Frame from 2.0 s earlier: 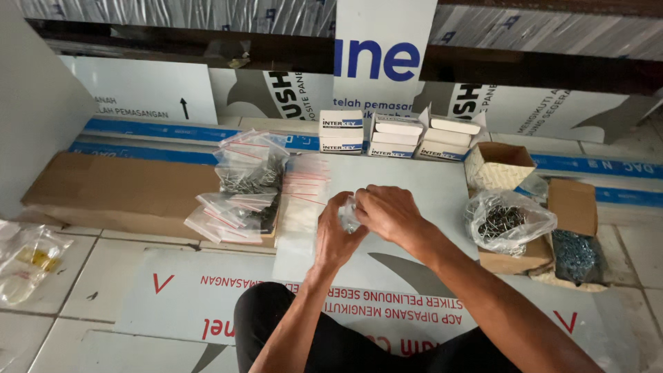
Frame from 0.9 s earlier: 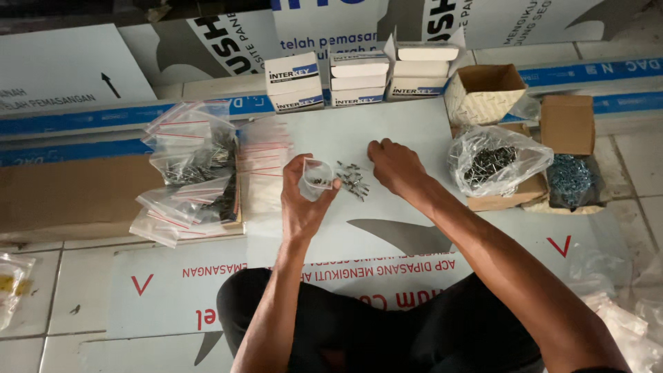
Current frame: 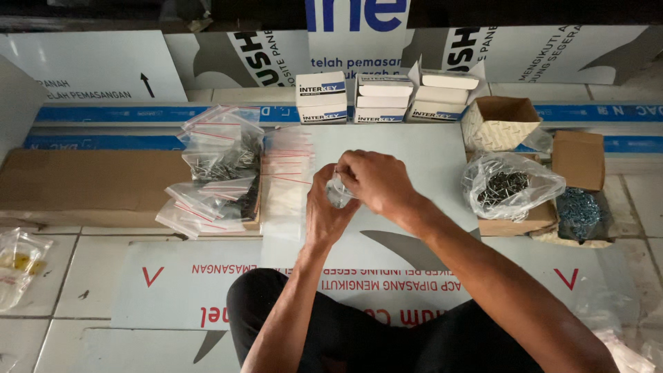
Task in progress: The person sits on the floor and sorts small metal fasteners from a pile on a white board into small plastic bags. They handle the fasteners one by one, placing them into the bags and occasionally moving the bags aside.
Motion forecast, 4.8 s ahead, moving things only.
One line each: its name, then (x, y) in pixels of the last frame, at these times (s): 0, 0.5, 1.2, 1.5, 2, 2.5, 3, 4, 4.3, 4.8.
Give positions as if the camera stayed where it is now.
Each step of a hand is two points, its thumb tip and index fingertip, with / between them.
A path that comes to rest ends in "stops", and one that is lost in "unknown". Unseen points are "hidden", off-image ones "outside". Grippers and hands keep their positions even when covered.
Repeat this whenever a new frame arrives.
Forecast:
right hand: (342, 174)/(344, 171) (386, 197)/(384, 194) (387, 203)/(389, 197) (397, 195)/(399, 195) (355, 188)/(359, 190) (390, 195)/(397, 198) (388, 190)/(388, 184) (389, 192)/(389, 190) (393, 185)/(397, 189) (356, 187)/(357, 180)

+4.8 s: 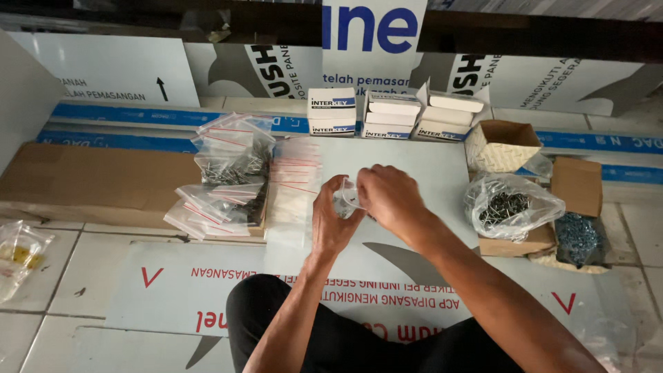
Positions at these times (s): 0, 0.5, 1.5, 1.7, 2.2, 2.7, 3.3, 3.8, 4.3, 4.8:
small clear zip bag: (346, 199) (345, 198) (341, 197) (339, 197) (337, 199) (362, 188) (368, 198) (340, 225) (323, 220) (332, 206)
left hand: (364, 204)/(344, 178) (361, 204)/(339, 177) (359, 202)/(334, 177) (357, 203)/(333, 177) (357, 206)/(337, 175) (350, 213)/(343, 178) (367, 238)/(374, 209) (361, 251)/(360, 210) (338, 225)/(341, 200) (346, 211)/(337, 202)
right hand: (363, 199)/(364, 192) (394, 205)/(390, 199) (393, 215)/(379, 196) (386, 211)/(381, 181) (349, 196)/(350, 188) (380, 179)/(374, 180) (378, 171)/(372, 165) (348, 215)/(335, 216) (406, 177)/(399, 170) (387, 196)/(389, 194)

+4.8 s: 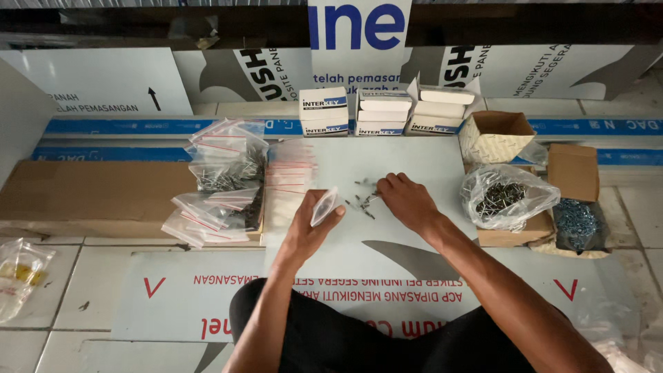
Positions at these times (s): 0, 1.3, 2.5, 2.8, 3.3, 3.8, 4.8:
small metal rivet: hidden hidden (366, 177) (328, 184) hidden hidden hidden
left hand: (341, 212)/(331, 204) (350, 212)/(335, 189) (342, 206)/(323, 186) (346, 205)/(326, 186) (347, 209)/(329, 185) (346, 206)/(328, 185) (353, 219)/(335, 175)
right hand: (382, 194)/(384, 192) (342, 207)/(345, 201) (362, 170)/(361, 165) (330, 175)/(334, 167) (328, 196)/(328, 191) (326, 197)/(324, 193) (346, 198)/(345, 198)

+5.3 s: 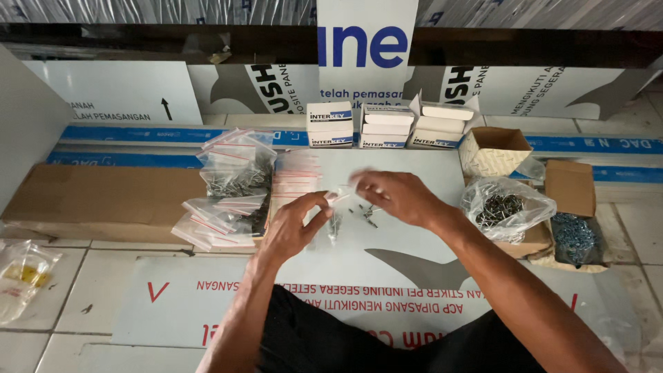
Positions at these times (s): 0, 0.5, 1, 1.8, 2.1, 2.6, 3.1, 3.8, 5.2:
small clear zip bag: (337, 210) (328, 210) (325, 212) (324, 209) (323, 207) (327, 207) (329, 207) (332, 208) (327, 211)
left hand: (330, 212)/(329, 207) (337, 214)/(327, 210) (344, 218)/(324, 199) (338, 216)/(309, 173) (340, 214)/(306, 169) (345, 214)/(312, 167) (345, 217)/(310, 169) (344, 220)/(314, 173) (343, 221)/(316, 173)
right hand: (360, 193)/(355, 192) (389, 207)/(390, 204) (378, 194)/(375, 184) (333, 204)/(331, 195) (378, 216)/(368, 208) (378, 217)/(388, 218) (332, 193)/(335, 187) (361, 218)/(363, 204) (338, 199)/(332, 192)

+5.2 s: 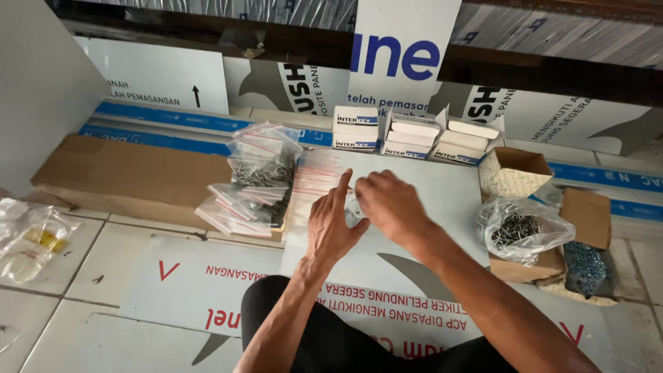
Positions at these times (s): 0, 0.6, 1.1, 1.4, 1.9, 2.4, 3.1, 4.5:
small clear zip bag: (352, 209) (357, 208) (396, 197) (398, 192) (406, 196) (397, 210) (365, 194) (271, 158)
left hand: (366, 222)/(347, 172) (367, 220)/(350, 172) (381, 182)/(385, 172) (385, 160)/(388, 170) (397, 160)/(402, 175) (377, 187)/(384, 191) (347, 181)/(353, 196) (263, 144)/(249, 132)
right hand: (364, 199)/(360, 192) (368, 215)/(373, 214) (418, 175)/(402, 148) (423, 173)/(422, 188) (425, 159)/(411, 172) (401, 172)/(391, 179) (363, 213)/(359, 208) (453, 270)/(439, 258)

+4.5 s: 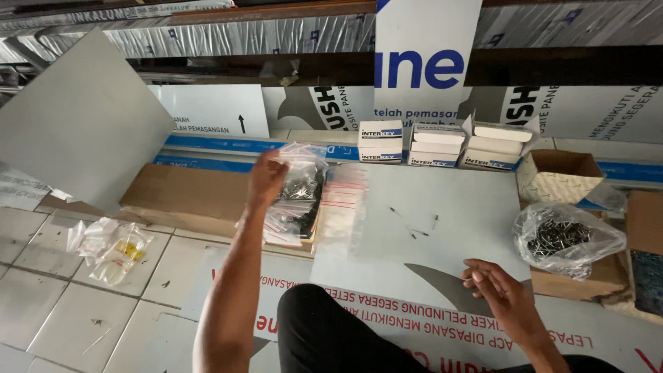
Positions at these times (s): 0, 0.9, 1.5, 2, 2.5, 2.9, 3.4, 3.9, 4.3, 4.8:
small clear zip bag: (338, 226) (341, 229) (392, 239) (417, 252) (425, 243) (436, 256) (425, 274) (405, 281) (406, 282) (397, 285)
left hand: (291, 162)/(280, 152) (342, 231)/(346, 233) (399, 242)/(401, 240) (425, 255)/(429, 239) (443, 257)/(432, 252) (433, 251)/(437, 254) (418, 276)/(418, 280) (420, 303)/(413, 262) (419, 304)/(407, 264) (412, 306)/(408, 269)
right hand: (478, 277)/(465, 265) (465, 283)/(454, 270) (465, 259)/(446, 259) (434, 262)/(426, 257) (437, 267)/(436, 265) (441, 258)/(440, 264) (436, 277)/(436, 273) (422, 294)/(406, 281) (410, 290)/(403, 281) (403, 297)/(396, 284)

